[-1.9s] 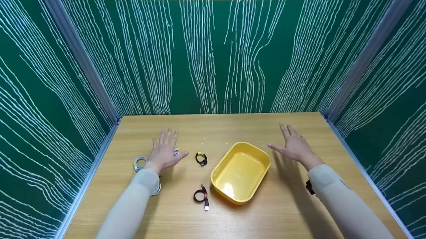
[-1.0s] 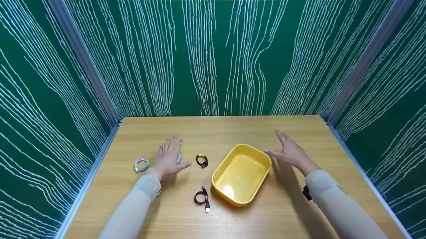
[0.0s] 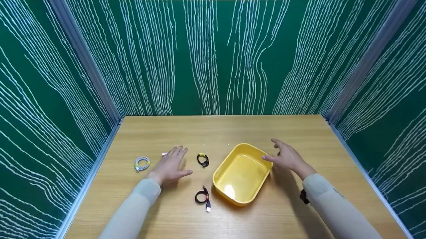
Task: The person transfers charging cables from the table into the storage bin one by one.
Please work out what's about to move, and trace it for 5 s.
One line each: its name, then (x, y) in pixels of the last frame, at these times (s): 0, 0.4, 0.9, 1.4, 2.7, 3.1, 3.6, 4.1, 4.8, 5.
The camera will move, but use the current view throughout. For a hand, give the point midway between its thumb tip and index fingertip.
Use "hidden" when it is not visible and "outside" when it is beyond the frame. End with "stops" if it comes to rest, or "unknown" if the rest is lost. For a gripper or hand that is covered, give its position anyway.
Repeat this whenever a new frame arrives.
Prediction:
black coiled cable with red tie: (202, 198) (202, 198) (202, 198) (202, 198) (202, 198) (202, 198) (202, 197) (201, 194) (199, 188) (197, 182)
left hand: (198, 158) (200, 162) (202, 166) (205, 173) (212, 189) (213, 191) (211, 189) (211, 186) (209, 179) (207, 175)
right hand: (275, 146) (273, 149) (272, 152) (270, 154) stops

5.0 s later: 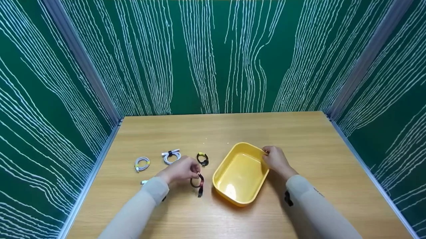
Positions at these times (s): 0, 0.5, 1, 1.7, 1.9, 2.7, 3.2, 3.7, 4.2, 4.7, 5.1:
black coiled cable with red tie: (197, 182) (199, 171) (209, 165) (224, 168) (228, 171) (237, 182) (241, 189) (243, 191) (243, 192) (245, 193) (247, 194)
left hand: (207, 175) (208, 165) (219, 158) (233, 161) (237, 163) (247, 175) (251, 182) (254, 183) (253, 187) (255, 189) (259, 191)

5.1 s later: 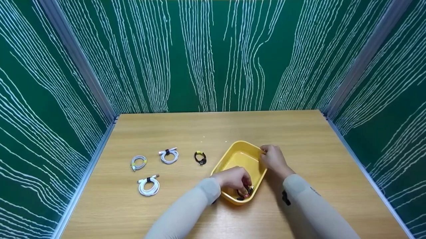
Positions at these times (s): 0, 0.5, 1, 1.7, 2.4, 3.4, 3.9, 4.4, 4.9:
left hand: (257, 190) (258, 185) (256, 178) (247, 170) (237, 164) (218, 163) (211, 164) (203, 165) (194, 168)

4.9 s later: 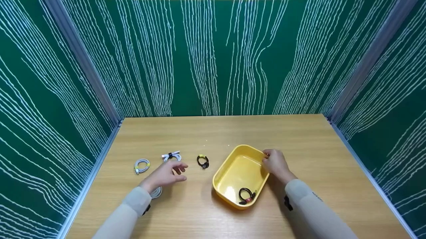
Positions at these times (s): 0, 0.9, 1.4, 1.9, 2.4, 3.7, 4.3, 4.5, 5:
large white coiled cable with black strap: (154, 191) (154, 191) (154, 191) (154, 191) (154, 191) (152, 190) (152, 190) (151, 188) (154, 181)
left hand: (196, 171) (182, 174) (174, 175) (167, 178) (165, 182) (163, 184) (163, 183) (163, 181) (164, 175)

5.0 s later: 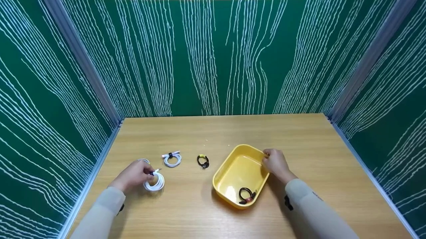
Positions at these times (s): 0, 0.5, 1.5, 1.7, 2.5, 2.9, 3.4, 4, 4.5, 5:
large white coiled cable with black strap: (154, 181) (160, 175) (176, 169) (180, 166) (192, 164) (198, 165) (209, 168) (220, 172) (228, 177) (230, 183)
left hand: (164, 175) (169, 169) (186, 162) (190, 160) (202, 158) (209, 159) (219, 161) (231, 165) (238, 170) (242, 175)

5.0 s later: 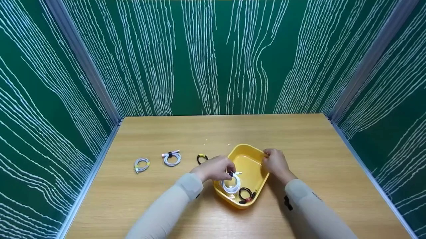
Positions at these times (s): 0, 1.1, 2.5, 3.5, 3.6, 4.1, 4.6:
left hand: (242, 175) (242, 180) (247, 180) (242, 172) (239, 171) (229, 170) (219, 170)

